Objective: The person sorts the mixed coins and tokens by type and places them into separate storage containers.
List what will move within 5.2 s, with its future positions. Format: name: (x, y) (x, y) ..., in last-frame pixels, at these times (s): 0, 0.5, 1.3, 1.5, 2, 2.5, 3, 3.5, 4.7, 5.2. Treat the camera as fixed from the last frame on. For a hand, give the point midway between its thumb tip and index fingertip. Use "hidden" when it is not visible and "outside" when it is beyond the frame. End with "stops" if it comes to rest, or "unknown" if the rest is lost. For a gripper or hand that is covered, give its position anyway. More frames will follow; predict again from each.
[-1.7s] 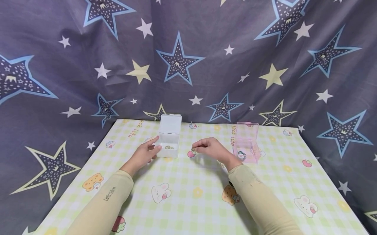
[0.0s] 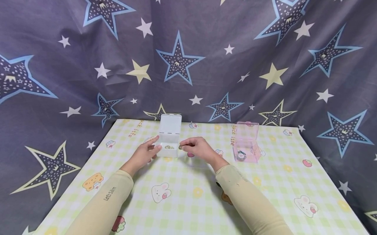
small bronze coin: (223, 164) (223, 164) (223, 164) (223, 164) (223, 164) (223, 164) (223, 164) (223, 164) (214, 162) (213, 162)
right hand: (176, 146) (174, 145) (173, 145) (173, 146) (179, 148) (204, 149) (216, 157) (218, 160) (208, 160) (208, 159)

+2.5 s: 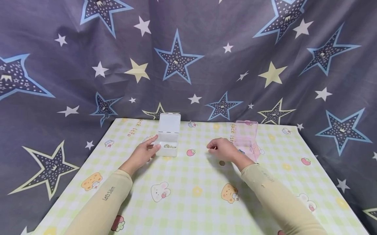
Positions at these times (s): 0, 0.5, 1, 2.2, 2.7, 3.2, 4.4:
small bronze coin: (222, 163) (222, 163) (222, 163) (213, 161) (212, 161) stops
right hand: (203, 148) (215, 156) (217, 159) (207, 159) (207, 158) (207, 158) (204, 156)

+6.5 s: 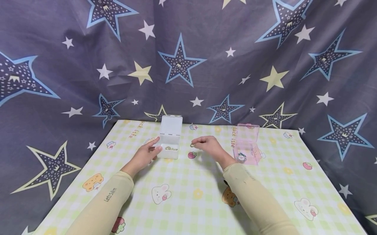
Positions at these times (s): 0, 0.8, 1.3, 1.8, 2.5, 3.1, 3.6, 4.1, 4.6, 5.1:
small bronze coin: (192, 145) (179, 145) (177, 147) (177, 147) (177, 147) hidden hidden hidden hidden hidden
right hand: (188, 143) (177, 143) (174, 145) (173, 146) (174, 146) (174, 146) (187, 147) (195, 153) (200, 157) (213, 160)

